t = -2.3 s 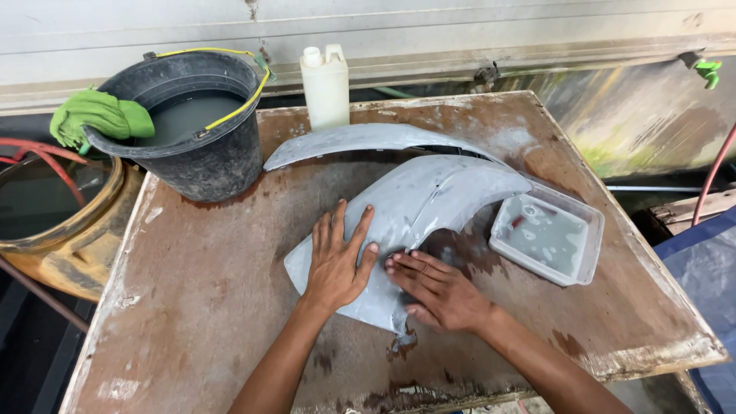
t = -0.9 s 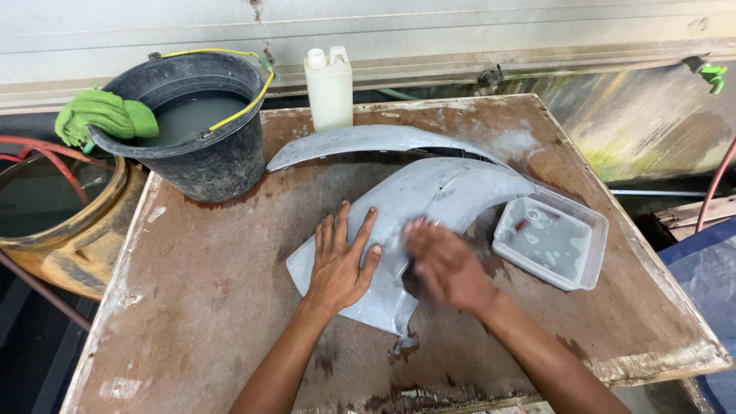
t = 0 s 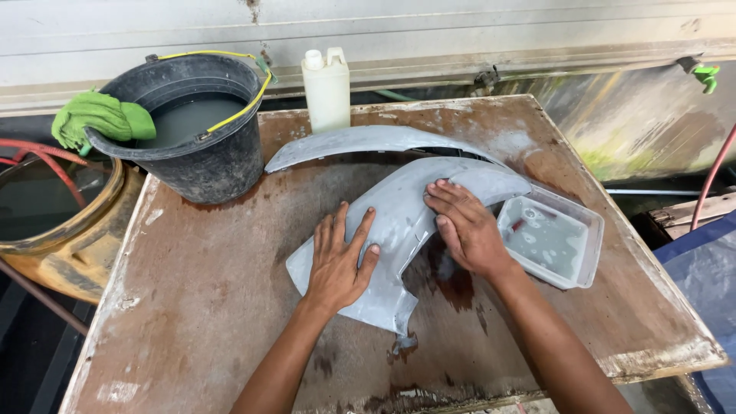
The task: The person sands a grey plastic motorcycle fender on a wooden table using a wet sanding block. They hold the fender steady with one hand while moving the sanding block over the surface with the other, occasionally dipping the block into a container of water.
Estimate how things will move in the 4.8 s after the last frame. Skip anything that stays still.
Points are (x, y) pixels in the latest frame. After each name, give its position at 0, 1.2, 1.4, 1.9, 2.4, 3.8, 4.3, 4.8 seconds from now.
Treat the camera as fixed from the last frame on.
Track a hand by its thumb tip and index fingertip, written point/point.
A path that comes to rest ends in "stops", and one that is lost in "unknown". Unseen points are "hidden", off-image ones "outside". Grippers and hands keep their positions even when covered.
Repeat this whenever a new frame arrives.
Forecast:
left hand: (375, 248)/(372, 211) (419, 304)/(374, 224) (414, 300)/(372, 230) (412, 303)/(375, 232) (410, 282)/(375, 232) (404, 281)/(378, 217) stops
right hand: (439, 217)/(424, 197) (427, 259)/(412, 232) (433, 239)/(420, 215) (432, 223)/(421, 200) (441, 226)/(425, 197) (449, 218)/(438, 183) (460, 199)/(443, 177) (457, 201)/(443, 178)

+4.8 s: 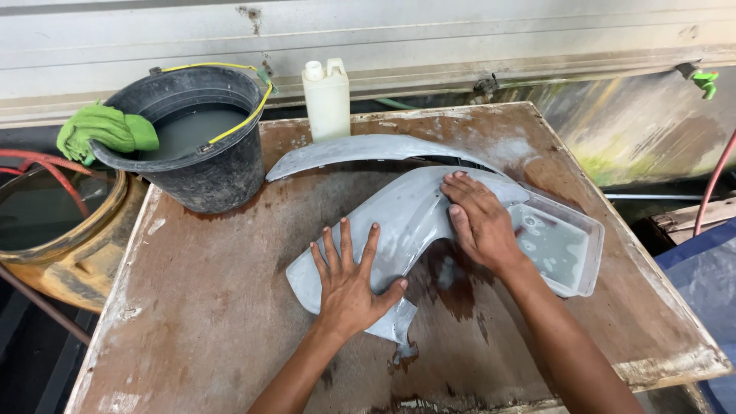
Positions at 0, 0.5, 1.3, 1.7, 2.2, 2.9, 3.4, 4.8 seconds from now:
wide grey plastic motorcycle fender: (396, 228) (396, 227) (394, 226) (396, 227) (397, 227) (406, 233) (399, 239) (399, 245)
small dark red sanding block: (519, 231) (519, 231) (519, 231) (519, 231) (519, 231) (521, 237) (522, 240) (540, 211)
left hand: (403, 285)/(376, 225) (403, 283)/(376, 226) (378, 266)/(377, 225) (379, 267)/(376, 227) (382, 267)/(377, 227) (425, 289)/(393, 206) (398, 284)/(384, 206) (408, 263)/(388, 219)
right hand: (454, 208)/(440, 185) (452, 205)/(437, 187) (405, 270)/(394, 260) (410, 268)/(401, 256) (409, 288)/(390, 279) (509, 245)/(528, 240) (532, 235)/(530, 240) (542, 219)/(546, 216)

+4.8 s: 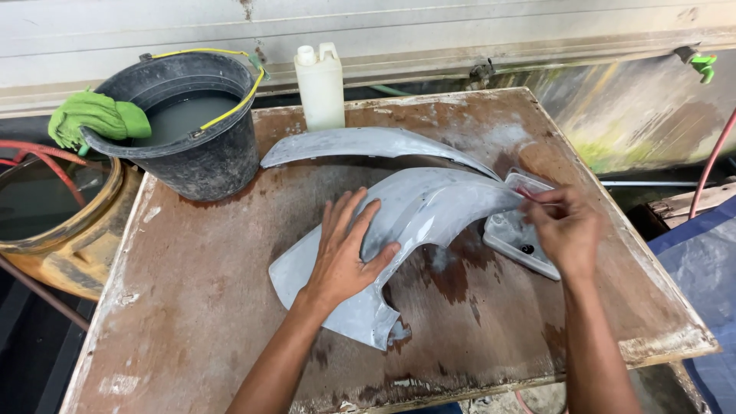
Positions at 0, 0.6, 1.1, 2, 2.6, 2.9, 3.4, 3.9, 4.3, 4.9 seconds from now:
small dark red sanding block: (529, 195) (408, 225) (398, 226) (423, 235) hidden hidden hidden hidden hidden hidden
left hand: (399, 249)/(378, 205) (413, 236)/(405, 220) (396, 243)/(399, 227) (398, 237)/(388, 233) (397, 282)/(366, 209) (394, 280)/(366, 208) (395, 280)/(367, 207) (393, 281)/(365, 209) (396, 279)/(366, 210) (391, 282)/(366, 214)
right hand: (533, 205)/(537, 202) (418, 239)/(414, 242) (419, 252)/(401, 239) (427, 232)/(428, 221) (429, 249)/(418, 212) (409, 281)/(403, 237) (434, 243)/(436, 194) (402, 283)/(398, 229) (406, 277)/(402, 223) (419, 248)/(422, 194)

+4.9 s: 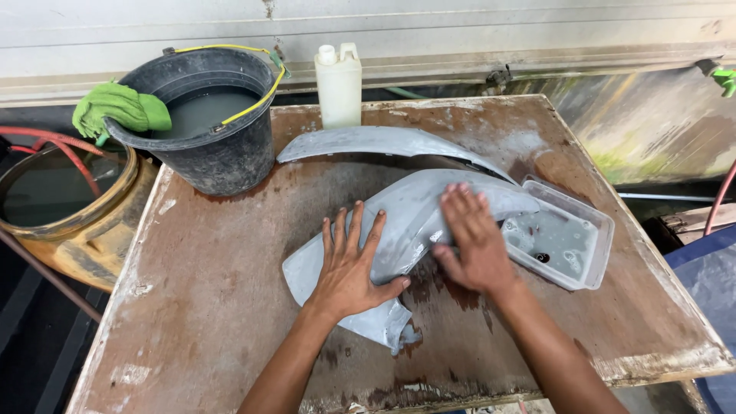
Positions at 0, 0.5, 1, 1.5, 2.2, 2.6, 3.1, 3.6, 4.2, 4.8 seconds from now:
left hand: (404, 283)/(382, 213) (403, 281)/(382, 211) (404, 283)/(382, 216) (381, 256)/(383, 214) (381, 256)/(381, 217) (374, 250)/(380, 217) stops
right hand: (434, 250)/(439, 195) (406, 294)/(401, 243) (425, 266)/(410, 236) (456, 228)/(450, 197) (425, 267)/(411, 240) (414, 282)/(397, 257) (445, 237)/(434, 207) (430, 246)/(417, 213) (397, 306)/(384, 264) (424, 254)/(420, 210)

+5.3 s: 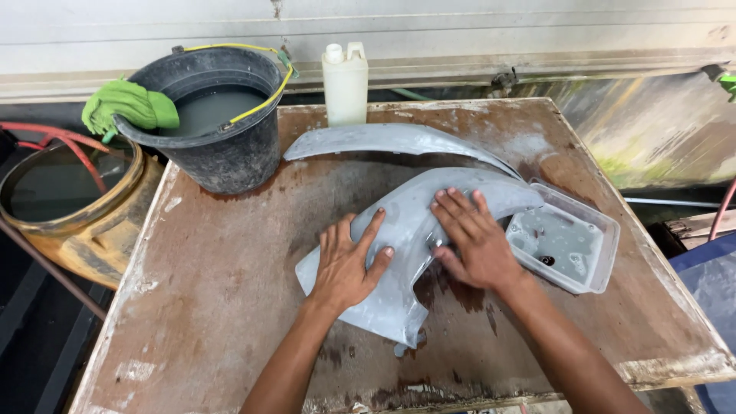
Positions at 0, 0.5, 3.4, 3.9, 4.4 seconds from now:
left hand: (388, 250)/(381, 209) (405, 275)/(389, 219) (384, 252)/(394, 216) stops
right hand: (431, 256)/(427, 208) (421, 284)/(414, 236) (453, 201)/(440, 200) (449, 224)/(435, 198) (449, 224)/(433, 199)

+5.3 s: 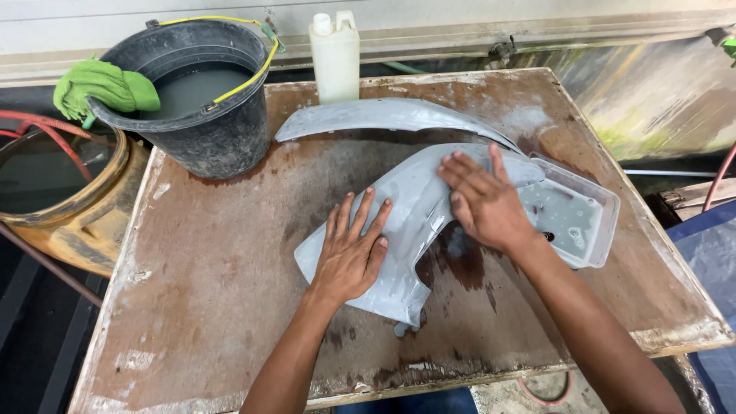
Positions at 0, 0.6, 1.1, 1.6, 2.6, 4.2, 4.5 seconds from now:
right hand: (447, 202)/(432, 177) (430, 226)/(413, 200) (414, 261)/(404, 223) (407, 283)/(394, 246) (423, 246)/(404, 223) (434, 210)/(423, 188) (419, 251)/(405, 221)

